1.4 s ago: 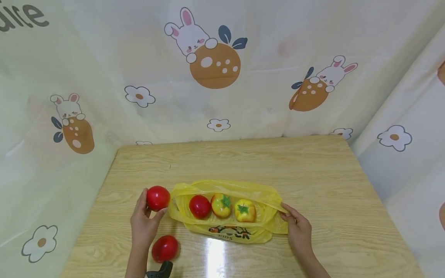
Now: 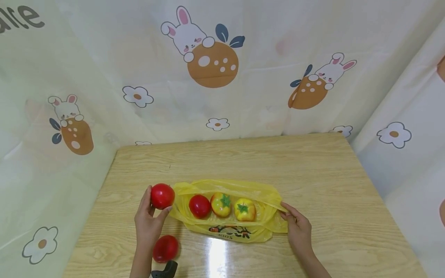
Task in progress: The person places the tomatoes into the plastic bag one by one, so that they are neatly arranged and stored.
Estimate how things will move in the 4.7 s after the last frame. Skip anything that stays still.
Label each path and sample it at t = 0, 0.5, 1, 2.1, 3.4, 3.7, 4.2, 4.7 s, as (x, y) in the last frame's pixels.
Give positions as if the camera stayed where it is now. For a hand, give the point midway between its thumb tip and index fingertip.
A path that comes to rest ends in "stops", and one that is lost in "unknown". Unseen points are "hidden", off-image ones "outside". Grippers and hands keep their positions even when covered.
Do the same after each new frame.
red tomato: (162, 196) (160, 195) (155, 192) (183, 194) (198, 200) (199, 201) (205, 202) (209, 205)
left hand: (170, 195) (168, 194) (163, 191) (190, 193) (206, 198) (207, 199) (213, 201) (217, 202)

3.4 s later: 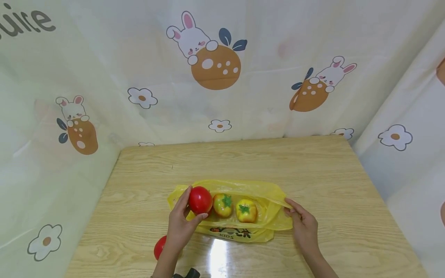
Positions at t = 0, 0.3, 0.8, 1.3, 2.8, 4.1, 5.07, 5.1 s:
red tomato: (200, 200) (201, 201) (207, 202) (211, 205) (212, 205) (217, 214) stops
left hand: (208, 198) (209, 198) (215, 201) (218, 202) (219, 204) (219, 208) (178, 219) (178, 219)

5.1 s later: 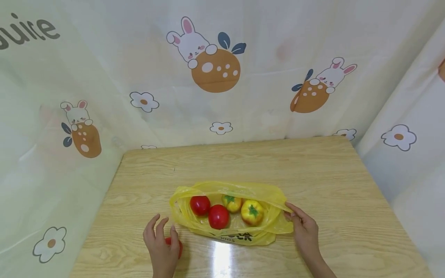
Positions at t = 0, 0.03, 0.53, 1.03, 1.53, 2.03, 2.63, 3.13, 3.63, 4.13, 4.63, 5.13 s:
red tomato with yellow top: (173, 248) (173, 248) (171, 246) (163, 240) (162, 236) (162, 225) (152, 216) (137, 207) (148, 199) (160, 196) (177, 194) (180, 194)
left hand: (180, 221) (180, 221) (182, 227) (175, 224) (171, 227) (171, 218) (160, 210) (144, 202) (154, 196) (167, 194) (183, 192) (187, 191)

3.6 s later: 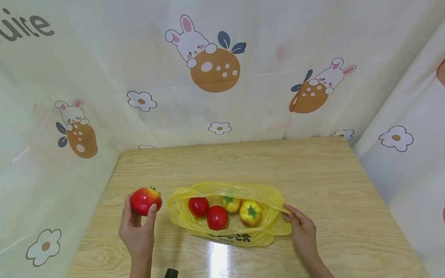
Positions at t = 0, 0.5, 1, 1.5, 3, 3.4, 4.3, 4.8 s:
red tomato with yellow top: (146, 201) (158, 199) (175, 197) (179, 196) (206, 205) (206, 205) (211, 208) (212, 206)
left hand: (152, 197) (165, 195) (181, 193) (186, 193) (214, 200) (215, 200) (220, 203) (221, 200)

